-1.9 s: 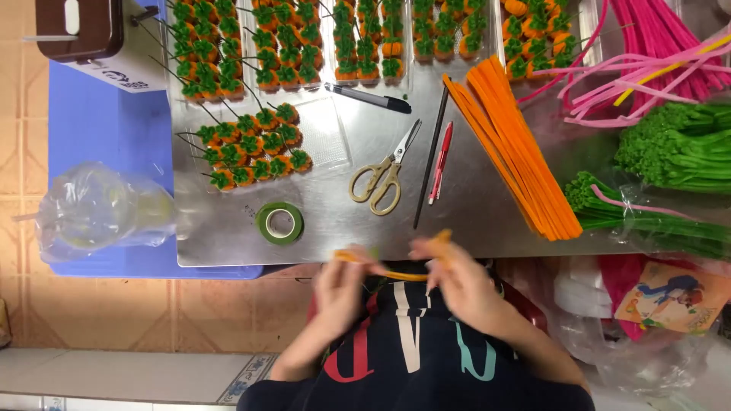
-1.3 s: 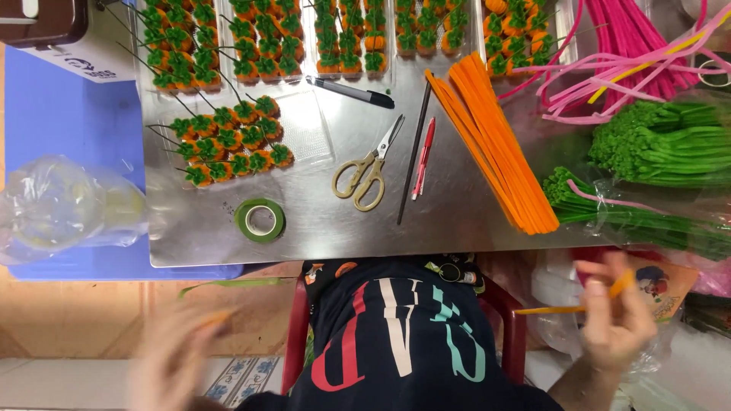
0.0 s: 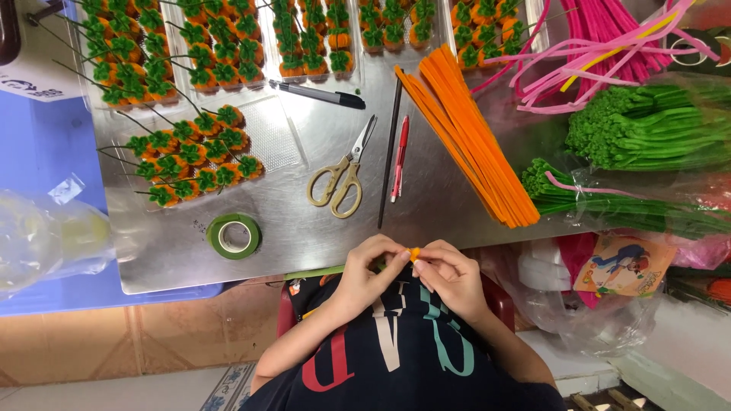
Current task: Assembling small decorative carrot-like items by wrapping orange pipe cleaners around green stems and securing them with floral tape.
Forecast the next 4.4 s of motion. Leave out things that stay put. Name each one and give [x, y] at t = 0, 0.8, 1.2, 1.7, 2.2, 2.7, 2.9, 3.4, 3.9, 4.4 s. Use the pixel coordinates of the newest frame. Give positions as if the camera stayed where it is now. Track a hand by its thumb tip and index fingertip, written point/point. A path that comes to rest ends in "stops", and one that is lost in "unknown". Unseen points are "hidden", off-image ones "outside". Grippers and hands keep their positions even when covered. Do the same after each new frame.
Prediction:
orange pipe cleaner: [413, 252] [418, 273] [417, 271] [419, 268] [421, 266] [408, 270] [408, 267] [444, 275] [416, 273] [456, 281]
left hand: [409, 253]/[410, 256] [414, 270]/[413, 268] [414, 273]/[407, 276] [412, 265]/[408, 269] [414, 272]/[415, 270] [406, 263]/[400, 270] [404, 272]/[404, 266] [392, 275]/[397, 279] [402, 278]/[402, 273] [397, 275]/[396, 284]
right hand: [417, 266]/[414, 251] [414, 277]/[417, 282] [414, 269]/[420, 276] [412, 267]/[428, 274] [416, 262]/[414, 271] [409, 285]/[405, 274] [413, 275]/[408, 268] [409, 293]/[401, 281] [409, 275]/[403, 270] [409, 282]/[405, 274]

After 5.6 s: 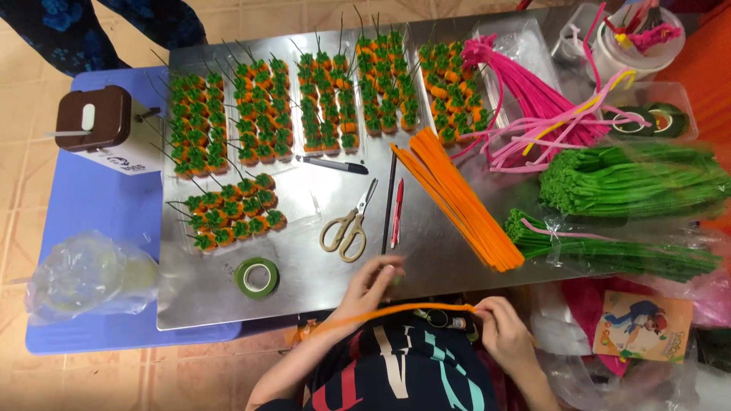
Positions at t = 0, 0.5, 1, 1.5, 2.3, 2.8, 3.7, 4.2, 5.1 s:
orange pipe cleaner: [388, 309] [411, 263] [422, 243] [440, 239] [421, 267] [443, 320] [439, 306] [409, 241] [403, 220]
strip of green floral tape: [394, 281] [345, 271] [300, 263] [279, 260] [315, 279] [306, 273] [329, 299] [339, 265] hidden
left hand: [393, 272]/[402, 260] [373, 273]/[378, 253] [301, 227]/[308, 216] [277, 193]/[297, 182] [409, 300]/[415, 268] [403, 326]/[400, 307] [441, 314]/[441, 311] [387, 227]/[374, 224] [400, 236]/[384, 235]
right hand: [482, 311]/[477, 310] [485, 295]/[479, 289] [482, 285]/[479, 280] [503, 288]/[496, 281] [486, 306]/[478, 300] [510, 306]/[503, 304] [457, 315]/[453, 290] [402, 246]/[398, 242] [400, 223]/[400, 216]

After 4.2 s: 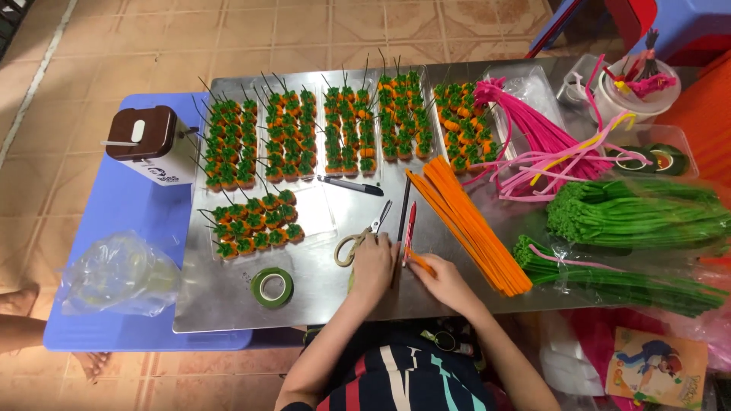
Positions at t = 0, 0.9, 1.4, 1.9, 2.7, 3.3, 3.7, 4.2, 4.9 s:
orange pipe cleaner: [420, 263] [415, 242] [423, 235] [421, 231] [414, 301] [416, 295] [423, 287] [415, 309] [419, 315]
strip of green floral tape: [351, 282] hidden hidden hidden hidden hidden hidden hidden [331, 330]
thin dark rod: [402, 223] [408, 224] [406, 226] [393, 237] [399, 286] [418, 307] [419, 291] [402, 290] [411, 318]
red pen: [410, 228] [410, 228] [416, 237] [418, 232] [425, 235] stops
left hand: [399, 248]/[387, 245] [411, 259]/[396, 257] [407, 262]/[394, 262] [370, 285]/[371, 283] [397, 298]/[403, 295] [417, 314]/[425, 284] [418, 299]/[422, 281] [403, 299]/[406, 295] [420, 320]/[424, 316]
right hand: [413, 267]/[409, 263] [412, 245]/[412, 239] [415, 240]/[422, 232] [413, 237]/[407, 247] [397, 309]/[398, 307] [424, 314]/[416, 302] [429, 302]/[427, 303] [414, 321]/[413, 309] [428, 320]/[430, 329]

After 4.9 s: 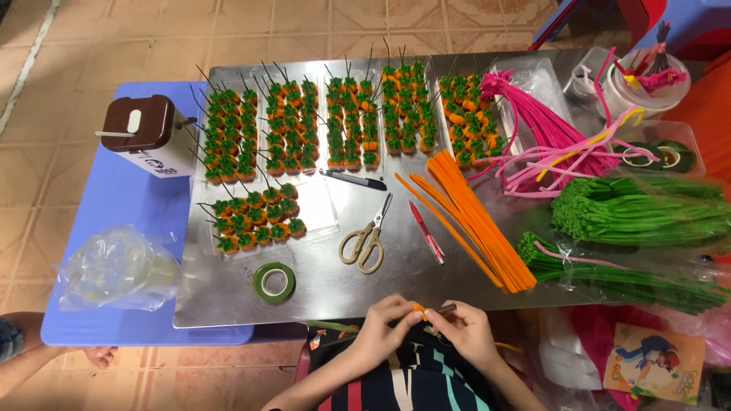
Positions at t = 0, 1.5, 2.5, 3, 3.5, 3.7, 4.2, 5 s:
orange pipe cleaner: [420, 311] [427, 337] [432, 338] [439, 345] [435, 339] [429, 332] [414, 314] [420, 330]
strip of green floral tape: [331, 325] [336, 324] [340, 326] [346, 326] [343, 324] [343, 323] [334, 324] [336, 324]
thin dark rod: [413, 315] hidden [417, 338] hidden hidden hidden [414, 313] [413, 331]
left hand: [421, 316]/[425, 312] [426, 344]/[421, 344] [433, 343]/[437, 344] [435, 349]/[435, 348] [427, 347]/[440, 310] [424, 347]/[447, 323] [412, 320]/[420, 302] [418, 339]/[424, 327]
right hand: [428, 315]/[431, 324] [434, 335]/[434, 333] [439, 339]/[438, 332] [450, 359]/[442, 346] [439, 343]/[468, 344] [434, 341]/[467, 331] [419, 318]/[422, 306] [428, 328]/[420, 318]

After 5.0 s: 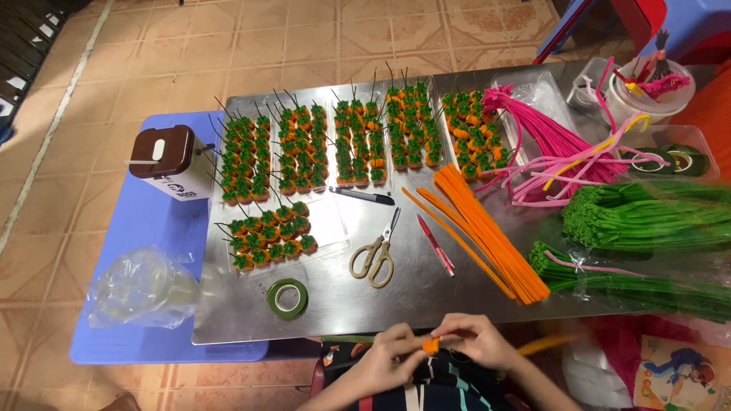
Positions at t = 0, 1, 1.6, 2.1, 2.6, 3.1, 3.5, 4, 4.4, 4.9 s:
orange pipe cleaner: [432, 345] [431, 360] [434, 350] [432, 369] [436, 371] [440, 358] [430, 342] [439, 345] [434, 342] [429, 334]
thin dark rod: [425, 346] [395, 358] [419, 351] [415, 365] [419, 367] [429, 352] [437, 341] [439, 336] [439, 341] [431, 332]
left hand: [430, 354]/[436, 341] [427, 362]/[426, 363] [433, 352]/[431, 353] [434, 378]/[430, 373] [434, 380]/[438, 371] [437, 364]/[442, 347] [429, 347]/[437, 337] [419, 343]/[431, 332] [429, 348]/[438, 333] [430, 337]/[440, 321]
right hand: [440, 342]/[432, 333] [439, 363]/[441, 356] [441, 352]/[438, 346] [443, 375]/[440, 362] [448, 382]/[446, 373] [441, 364]/[447, 362] [430, 346]/[439, 326] [444, 362]/[442, 353] [442, 348]/[437, 340] [433, 336]/[432, 345]

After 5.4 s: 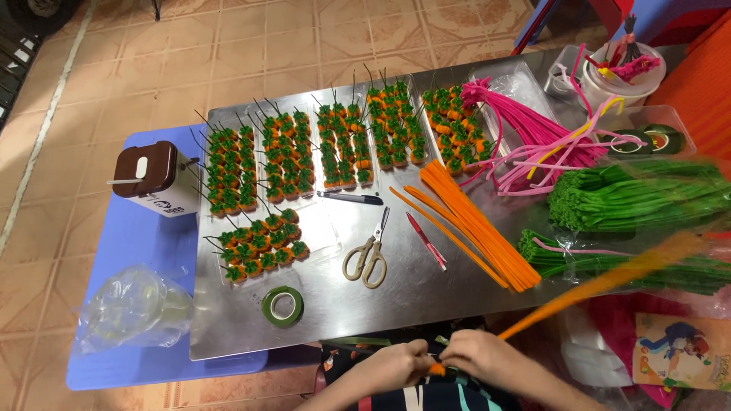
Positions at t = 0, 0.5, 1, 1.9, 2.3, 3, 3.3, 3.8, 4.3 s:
orange pipe cleaner: [439, 369] [427, 337] [435, 359] [430, 359] [416, 350] [436, 336] [459, 401] [439, 345] [413, 292]
thin dark rod: [440, 369] [431, 335] [423, 358] [404, 358] [382, 357] [414, 327] [469, 410] [442, 341] [402, 285]
left hand: [424, 369]/[430, 366] [427, 342]/[434, 325] [424, 356]/[427, 367] [413, 368]/[421, 351] [406, 361]/[432, 341] [420, 336]/[424, 327] [449, 400]/[455, 394] [442, 347]/[456, 330] [399, 294]/[401, 281]
right hand: [443, 364]/[442, 359] [430, 339]/[437, 350] [442, 365]/[438, 352] [440, 374]/[434, 363] [424, 353]/[441, 356] [443, 363]/[441, 360] [462, 387]/[452, 379] [447, 344]/[449, 360] [421, 301]/[420, 290]

